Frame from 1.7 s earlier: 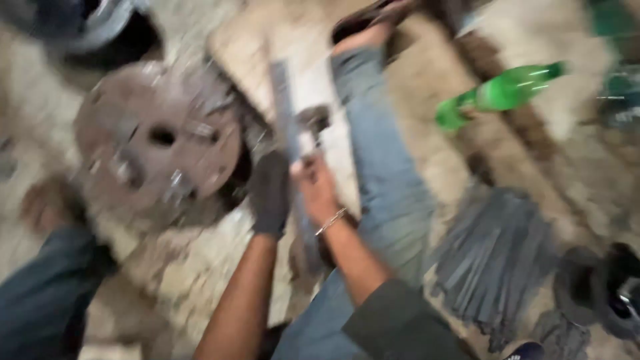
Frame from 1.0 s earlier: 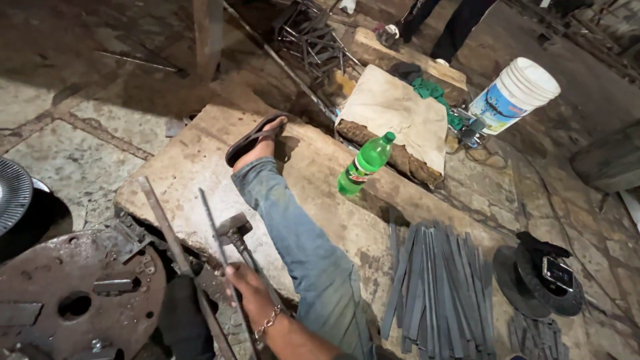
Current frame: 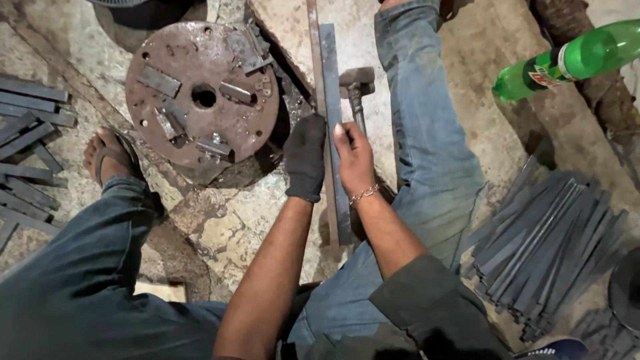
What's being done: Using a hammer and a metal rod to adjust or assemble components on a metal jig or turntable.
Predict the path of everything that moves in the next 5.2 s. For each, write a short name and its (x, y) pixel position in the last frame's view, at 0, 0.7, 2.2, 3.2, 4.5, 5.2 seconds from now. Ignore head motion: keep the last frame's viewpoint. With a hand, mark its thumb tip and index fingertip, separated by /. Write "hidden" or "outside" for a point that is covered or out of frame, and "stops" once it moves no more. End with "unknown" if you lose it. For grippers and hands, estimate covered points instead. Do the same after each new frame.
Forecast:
flat grey metal strip: (336, 135) (337, 126) (351, 135) (331, 138) (323, 141) (321, 142)
thin rusty metal rod: (322, 120) (324, 134) (309, 137) (316, 142) (304, 143) (293, 189)
left hand: (316, 124)/(318, 120) (321, 127)/(324, 126) (306, 120)/(315, 117) (313, 126)/(319, 123) (314, 137)/(314, 125) (306, 187)/(301, 189)
right hand: (337, 129)/(336, 137) (340, 126)/(339, 137) (355, 131)/(340, 130) (334, 132)/(333, 142) (325, 135)/(328, 141) (315, 143)/(326, 146)

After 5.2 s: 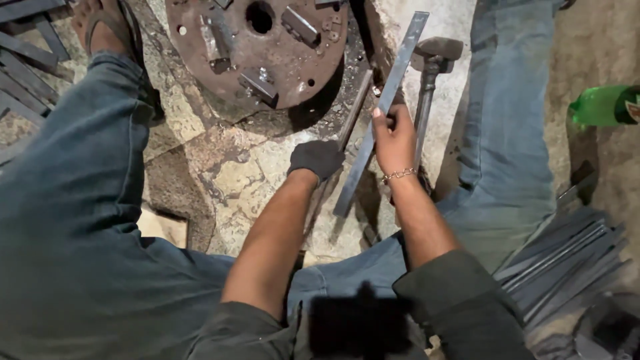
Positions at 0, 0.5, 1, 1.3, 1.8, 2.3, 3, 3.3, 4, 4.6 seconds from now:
flat grey metal strip: (382, 112) (312, 54) (296, 48) (303, 45) (299, 51) (302, 44) (301, 46) (302, 45) (289, 56) (291, 58)
thin rusty metal rod: (337, 155) (329, 175) stops
metal-handled hammer: (426, 95) (426, 95) (426, 95) (420, 87) (343, 95) (295, 103) (354, 118) (309, 104) (301, 91) (300, 101)
left hand: (343, 154)/(334, 154) (273, 99)/(274, 124) (269, 100)/(265, 106) (271, 102)/(265, 101) (272, 93)/(264, 100) (265, 99)/(265, 105) (273, 97)/(261, 113) (274, 102)/(262, 113) (262, 115)/(253, 134) (264, 107)/(253, 123)
right hand: (376, 111)/(385, 118) (309, 49)/(321, 50) (357, 86)/(376, 70) (402, 117)/(427, 107) (340, 132)/(352, 124) (307, 136)/(325, 138) (334, 150)/(340, 146) (310, 139)/(325, 136) (312, 124)/(332, 126) (306, 139)/(319, 135)

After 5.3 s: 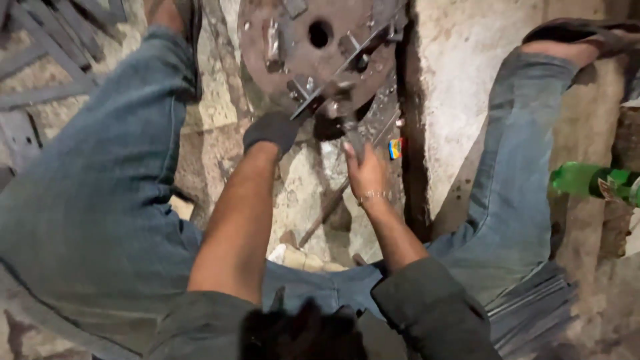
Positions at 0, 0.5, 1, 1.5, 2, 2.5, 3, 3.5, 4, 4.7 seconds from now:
flat grey metal strip: (340, 72) (328, 85) (343, 76) (386, 104) (437, 132) (453, 142) (437, 146) (446, 134) (455, 130) (457, 128)
thin rusty metal rod: (343, 188) (343, 188) (343, 188) (343, 188) (343, 188) (343, 188) (406, 142) (430, 115) (430, 132) (432, 127)
metal-handled hammer: (347, 122) (367, 101) (435, 102) (483, 135) stops
left hand: (306, 114)/(289, 126) (290, 122)/(275, 130) (310, 127)/(296, 132) (376, 170)/(367, 175) (382, 183)/(366, 170) unknown
right hand: (347, 147)/(362, 146) (357, 143)/(365, 134) (416, 130)/(422, 142) (395, 130)/(410, 123) (438, 140)/(439, 135) (457, 145)/(457, 140) (448, 143)/(438, 141) (450, 135)/(443, 139) (459, 132)/(450, 137) (457, 133)/(449, 135)

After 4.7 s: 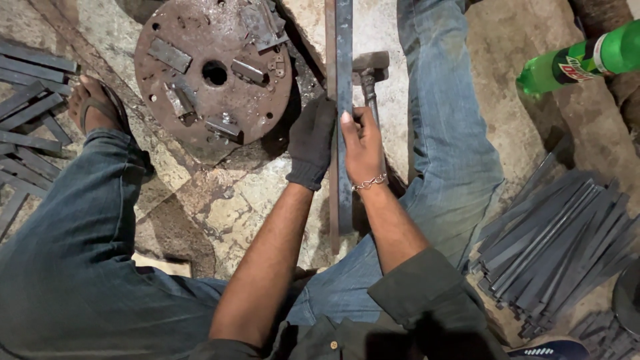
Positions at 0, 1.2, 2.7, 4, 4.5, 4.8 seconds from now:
flat grey metal strip: (344, 112) (397, 117) (342, 120) (340, 126) stops
thin rusty metal rod: (333, 120) (324, 118) (327, 125) (323, 131) (324, 126) (320, 127)
left hand: (327, 104)/(329, 96) (320, 103)/(323, 97) (327, 105)/(326, 100) (322, 104)/(322, 98) (322, 103)/(326, 101) (321, 114)/(322, 109)
right hand: (344, 116)/(343, 121) (408, 111)/(382, 99) (343, 122)/(341, 117) (339, 121)/(338, 118) stops

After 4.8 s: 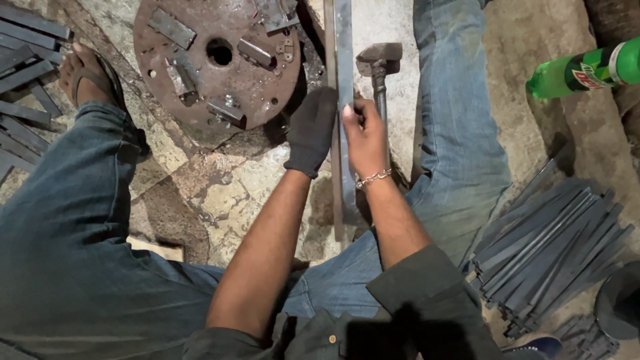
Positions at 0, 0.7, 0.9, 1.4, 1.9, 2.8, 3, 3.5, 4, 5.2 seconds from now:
flat grey metal strip: (346, 108) (341, 112) (319, 110) (269, 58) (254, 59) (253, 72) (261, 74) (252, 77) (260, 60) (245, 85)
thin rusty metal rod: (334, 110) (308, 178) (304, 183) (285, 103) stops
metal-handled hammer: (380, 90) (380, 90) (380, 90) (380, 90) (380, 90) (289, 102) (266, 131) (280, 110) (279, 115) (275, 97)
left hand: (331, 97)/(330, 92) (321, 170)/(313, 173) (314, 165)/(308, 165) (193, 103)/(211, 122) (240, 106)/(231, 109) (237, 113)/(235, 119) (235, 130)/(233, 134) (233, 138)/(230, 147) (243, 110)/(238, 116) (223, 149)/(216, 158)
right hand: (346, 108)/(348, 107) (338, 122)/(346, 117) (323, 126)/(331, 116) (275, 70)/(265, 64) (308, 69)/(311, 47) (290, 136)/(305, 130) (281, 152)/(296, 146) (286, 143)/(303, 138) (288, 135)/(305, 134) (277, 131)/(296, 129)

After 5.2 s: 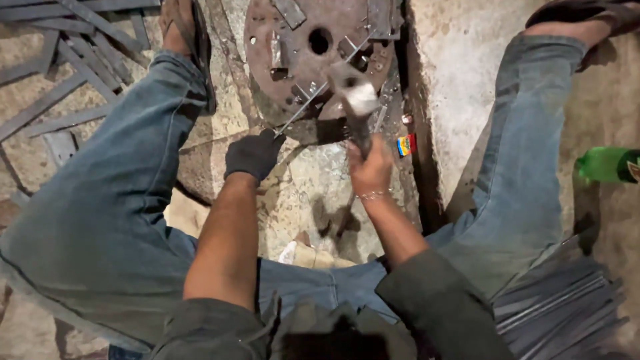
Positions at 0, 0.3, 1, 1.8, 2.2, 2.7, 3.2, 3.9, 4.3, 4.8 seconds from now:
flat grey metal strip: (326, 86) (347, 63) (357, 64) (320, 91) (332, 89) (353, 70) (359, 77) (346, 64) (342, 74) (345, 77)
metal-handled hammer: (357, 110) (343, 116) (347, 115) (370, 110) (352, 123) (458, 134) (448, 144) (451, 133) (351, 120) (328, 126)
left hand: (283, 140)/(271, 145) (303, 121)/(293, 123) (311, 108)/(300, 114) (279, 141)/(270, 145) (283, 144)/(271, 145) (340, 117)/(332, 127) (343, 122)/(352, 146) (303, 120)/(290, 121) (296, 129)/(282, 135) (295, 136)/(279, 141)
right hand: (349, 145)/(364, 147) (342, 156)/(356, 161) (345, 151)/(360, 152) (357, 144)/(366, 149) (348, 149)/(365, 156) (445, 155)/(461, 150) (372, 134)/(377, 129) (431, 157)/(447, 158) (352, 154)/(364, 153) (336, 157)/(351, 160)

